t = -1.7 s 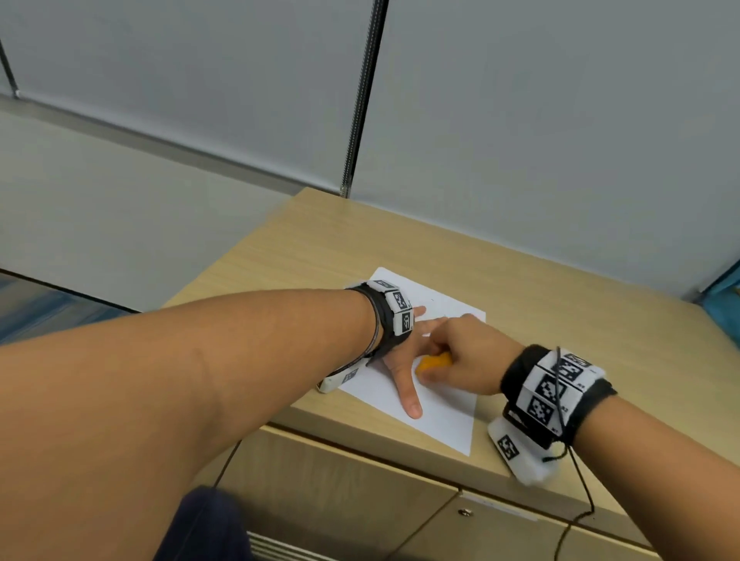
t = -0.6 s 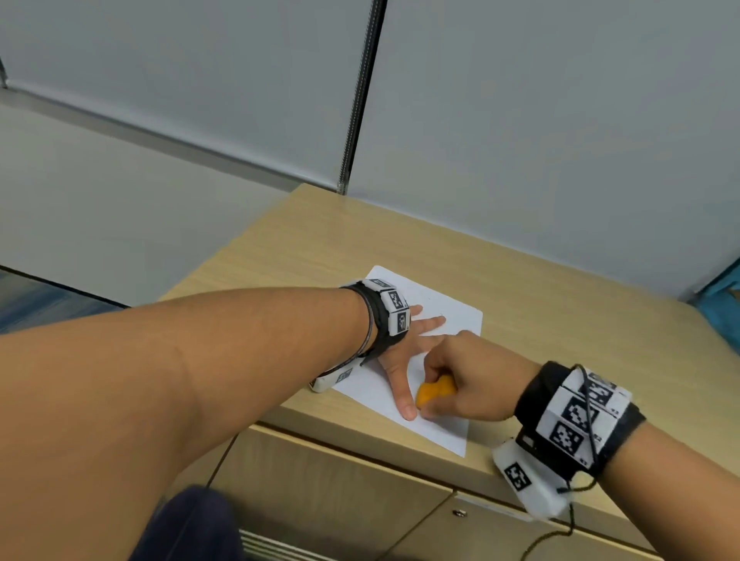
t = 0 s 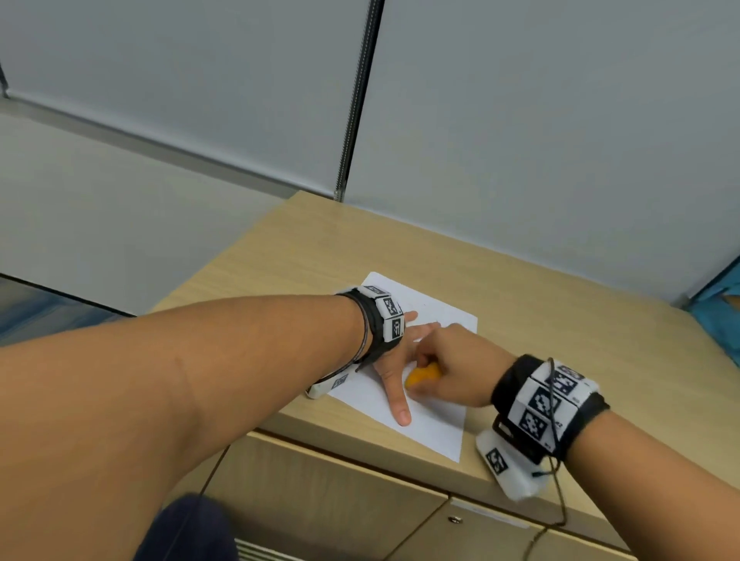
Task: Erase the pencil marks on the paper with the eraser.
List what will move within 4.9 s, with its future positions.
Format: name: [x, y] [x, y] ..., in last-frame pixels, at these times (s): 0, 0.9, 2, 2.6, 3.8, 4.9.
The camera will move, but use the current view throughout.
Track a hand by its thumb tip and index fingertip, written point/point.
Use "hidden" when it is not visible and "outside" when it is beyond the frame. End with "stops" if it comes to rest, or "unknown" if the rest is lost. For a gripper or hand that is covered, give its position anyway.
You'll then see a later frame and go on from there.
white sheet of paper: [407, 362] [407, 362] [407, 362] [394, 366] [380, 379] [382, 378]
orange eraser: [424, 375] [437, 363] [474, 366] [457, 395] [408, 352] [411, 366]
left hand: [404, 423]/[441, 349] [400, 418]/[446, 345] [378, 323]/[404, 281] [332, 351]/[372, 344] [367, 402]/[405, 332] [370, 406]/[404, 332]
right hand: [413, 384]/[428, 377] [421, 369]/[437, 366] [460, 371]/[480, 372] [441, 402]/[457, 397] [397, 362]/[409, 356] [397, 380]/[408, 369]

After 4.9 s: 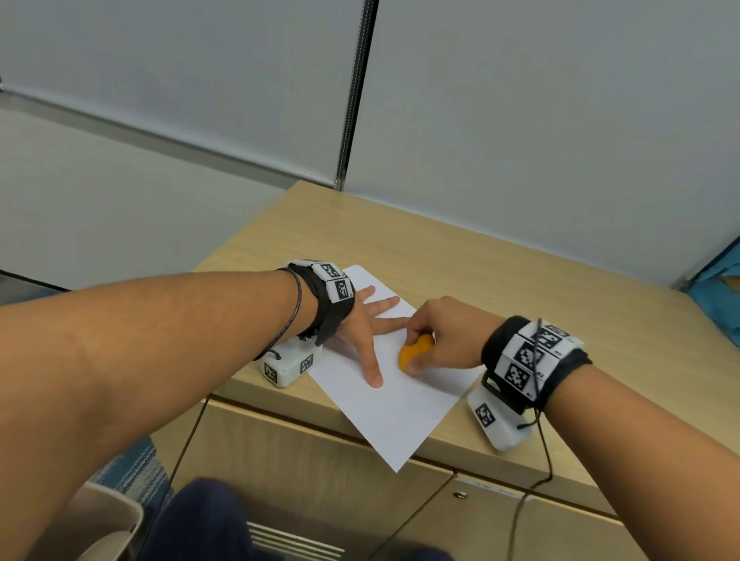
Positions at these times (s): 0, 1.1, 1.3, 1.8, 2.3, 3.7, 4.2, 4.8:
white sheet of paper: [386, 362] [386, 362] [386, 362] [386, 362] [386, 362] [386, 362] [384, 351] [376, 347]
orange eraser: [416, 349] [418, 367] [430, 356] [427, 343] [416, 374] [415, 348] [421, 354] [392, 356]
left hand: [377, 388]/[409, 317] [378, 395]/[410, 316] [378, 395]/[411, 316] [378, 394]/[411, 316] [376, 394]/[409, 315] [376, 393]/[410, 315] [390, 383]/[401, 303] [360, 393]/[403, 321]
right hand: [402, 363]/[413, 353] [405, 379]/[421, 372] [415, 367]/[432, 361] [412, 355]/[430, 352] [404, 388]/[419, 379] [400, 356]/[419, 355] [407, 358]/[419, 352] [377, 363]/[393, 358]

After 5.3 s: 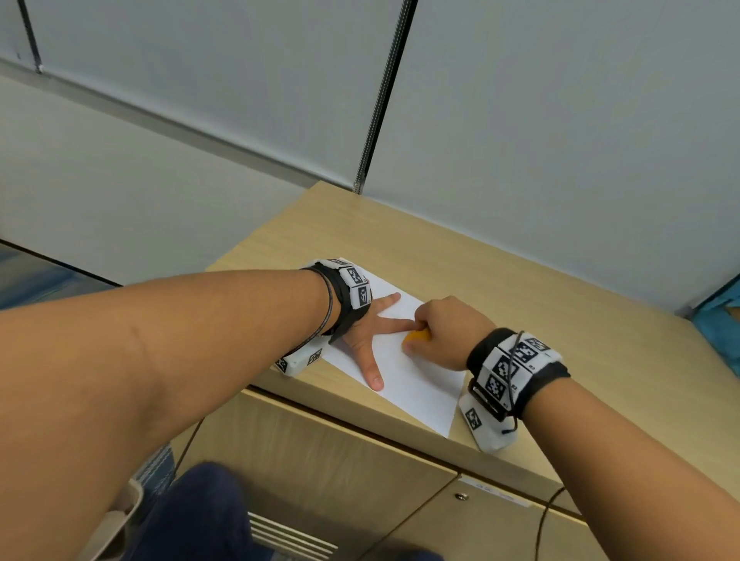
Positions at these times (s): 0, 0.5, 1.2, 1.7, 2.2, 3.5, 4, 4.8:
white sheet of paper: [390, 346] [390, 346] [390, 346] [390, 346] [368, 341] stops
orange eraser: [417, 338] [413, 350] [429, 352] [411, 366] [443, 342] [430, 366] [442, 352] [449, 367]
left hand: [373, 385]/[419, 321] [374, 388]/[419, 321] [377, 388]/[415, 318] [379, 388]/[416, 316] [406, 380]/[399, 307] [399, 398]/[439, 334] stops
right hand: [402, 342]/[419, 343] [399, 356]/[421, 356] [413, 362]/[436, 360] [401, 370]/[432, 373] [425, 344]/[447, 356] [420, 370]/[442, 375] [431, 360]/[449, 365] [437, 373]/[456, 375]

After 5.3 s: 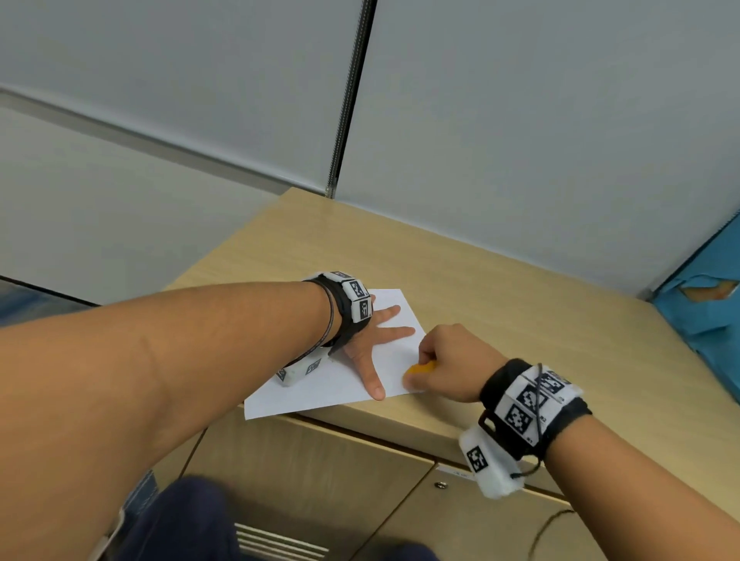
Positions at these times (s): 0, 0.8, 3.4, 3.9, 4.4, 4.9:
orange eraser: [421, 369] [436, 355] [415, 349] [422, 357] [418, 376] [431, 351]
right hand: [410, 378]/[432, 379] [425, 363]/[447, 366] [404, 357]/[417, 357] [408, 366]/[419, 364] [407, 385]/[418, 383] [416, 355]/[427, 360]

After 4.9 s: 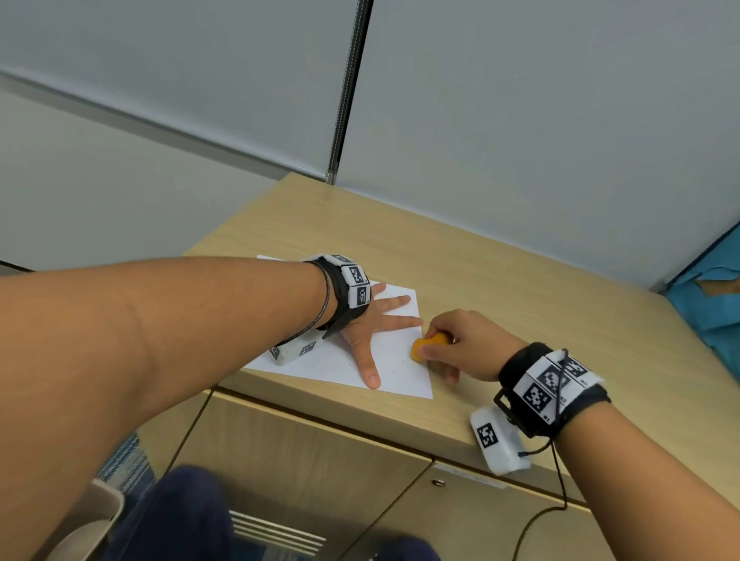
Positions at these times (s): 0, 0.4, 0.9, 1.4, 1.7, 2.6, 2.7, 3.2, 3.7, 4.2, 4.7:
white sheet of paper: [335, 326] [335, 326] [335, 326] [323, 332] [319, 333] [319, 333] [319, 333] [309, 303] [308, 309] stops
orange eraser: [430, 346] [428, 345] [425, 344] [426, 347] [431, 321] [454, 362] [443, 347] [342, 332] [360, 324] [322, 344] [350, 322]
left hand: [371, 391]/[419, 319] [370, 386]/[419, 317] [335, 341]/[360, 308] [260, 346]/[298, 332] [241, 338]/[293, 337] [220, 336]/[237, 322] [235, 348]/[262, 337] [294, 355]/[321, 317] [302, 377]/[331, 319] stops
right hand: [414, 350]/[426, 355] [417, 347]/[426, 351] [415, 346]/[426, 350] [416, 349]/[425, 354] [420, 320]/[427, 329] [440, 364]/[464, 371] [434, 349]/[455, 357] [342, 333]/[363, 340] [358, 326]/[373, 329] [325, 348]/[335, 345] [348, 324]/[361, 325]

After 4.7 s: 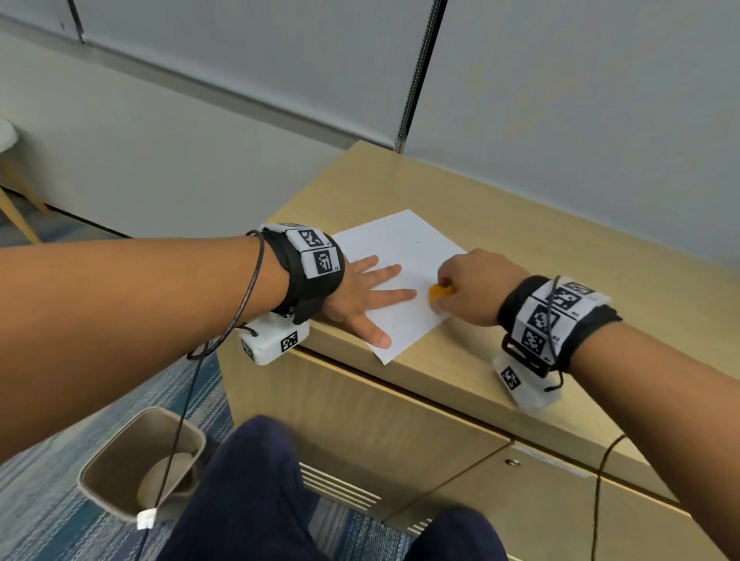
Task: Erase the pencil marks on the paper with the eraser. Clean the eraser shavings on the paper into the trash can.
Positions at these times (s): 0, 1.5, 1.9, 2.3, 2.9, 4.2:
white sheet of paper: [390, 278] [390, 278] [391, 290] [388, 299] [340, 310] [151, 454]
orange eraser: [441, 294] [502, 279] [552, 326] [555, 328] [558, 332] hidden
left hand: [385, 345]/[410, 286] [384, 346]/[411, 291] [341, 339]/[399, 308] [357, 310]/[393, 278] [248, 308]/[242, 341] [80, 467]/[60, 480]
right hand: [431, 296]/[443, 298] [490, 280]/[506, 296] [537, 315]/[556, 334] [492, 323]/[490, 319] [432, 351]/[438, 336] [212, 434]/[196, 440]

